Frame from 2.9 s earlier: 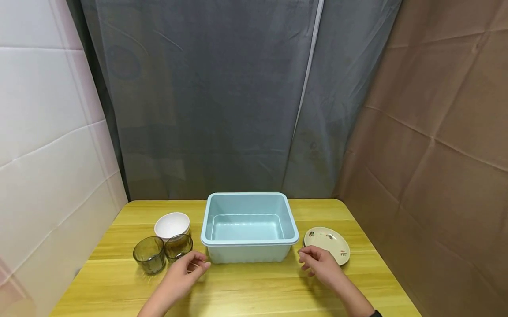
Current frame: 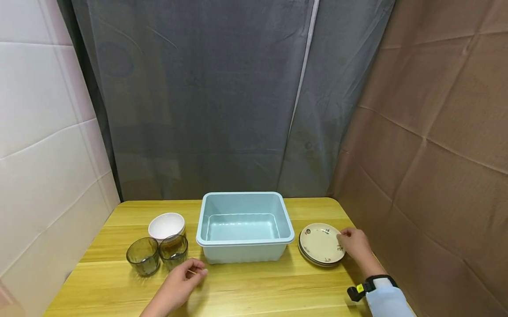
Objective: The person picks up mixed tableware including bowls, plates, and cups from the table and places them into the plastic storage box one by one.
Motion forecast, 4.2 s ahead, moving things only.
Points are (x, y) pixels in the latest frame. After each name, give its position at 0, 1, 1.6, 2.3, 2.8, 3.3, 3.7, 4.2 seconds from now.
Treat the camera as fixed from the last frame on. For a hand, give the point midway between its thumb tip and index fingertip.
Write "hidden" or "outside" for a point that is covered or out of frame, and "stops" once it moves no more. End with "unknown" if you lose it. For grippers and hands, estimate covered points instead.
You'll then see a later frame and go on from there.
cream plate with small printed motifs: (322, 242) (329, 230) (318, 230) (278, 245) (258, 252) (246, 255) (245, 253) (236, 235)
left hand: (212, 271) (207, 270) (211, 263) (227, 257) (236, 247) (229, 249) (226, 247) (220, 230)
right hand: (346, 235) (349, 226) (339, 221) (300, 230) (283, 237) (273, 241) (273, 240) (288, 235)

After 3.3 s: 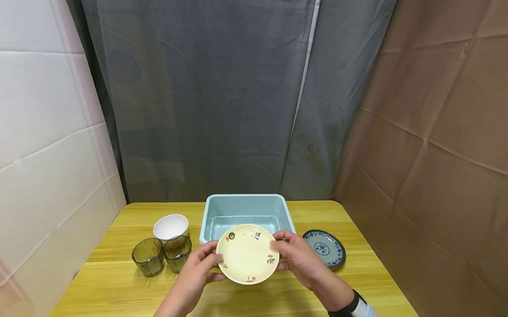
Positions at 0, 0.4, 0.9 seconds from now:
cream plate with small printed motifs: (248, 254) (247, 252) (238, 235)
left hand: (231, 250) (229, 247) (222, 230)
right hand: (275, 242) (275, 241) (290, 236)

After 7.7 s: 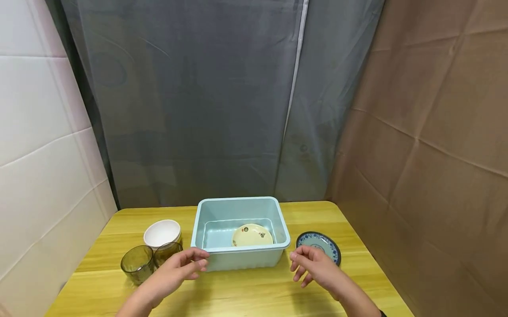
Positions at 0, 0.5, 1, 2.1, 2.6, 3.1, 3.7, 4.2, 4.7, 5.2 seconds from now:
blue floral patterned plate: (318, 247) (318, 247) (318, 247) (318, 251) (318, 250) (319, 250) (323, 248) (327, 247) (329, 245) (330, 242)
left hand: (213, 260) (217, 276) (218, 280) stops
right hand: (295, 258) (297, 260) (310, 252) (335, 245) (337, 245) (338, 244) (342, 242) (347, 240) (349, 237) (349, 235)

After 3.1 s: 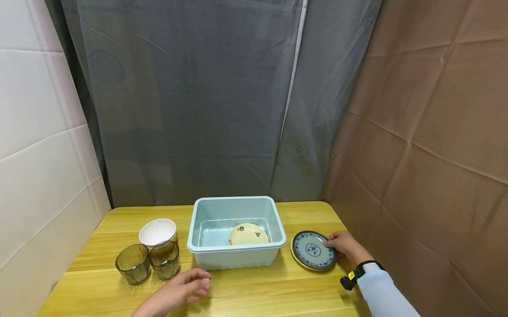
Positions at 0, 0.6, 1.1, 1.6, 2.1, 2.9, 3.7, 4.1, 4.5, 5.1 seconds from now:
blue floral patterned plate: (314, 249) (318, 247) (322, 247) (324, 244) (325, 241) (281, 256) (246, 268) (238, 268) stops
left hand: (214, 281) (213, 282) (213, 283) (212, 282) (213, 279) (218, 267) (227, 253) (222, 256) stops
right hand: (332, 244) (336, 242) (341, 239) (343, 236) (343, 234) (301, 242) (267, 252) (261, 253) (261, 252) (269, 252)

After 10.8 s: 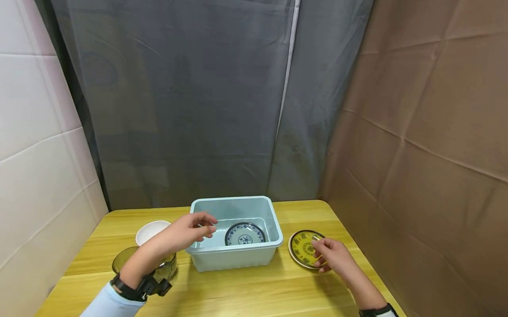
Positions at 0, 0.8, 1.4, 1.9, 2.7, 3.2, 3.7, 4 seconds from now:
yellow patterned plate with dark rim: (310, 248) (310, 248) (310, 248) (311, 248) (313, 247) (317, 247) (320, 247) (318, 253)
left hand: (223, 228) (197, 272) (199, 279) (200, 278) (201, 281) stops
right hand: (318, 246) (317, 250) (323, 246) (331, 243) (332, 242) (337, 239) (339, 237) (335, 240)

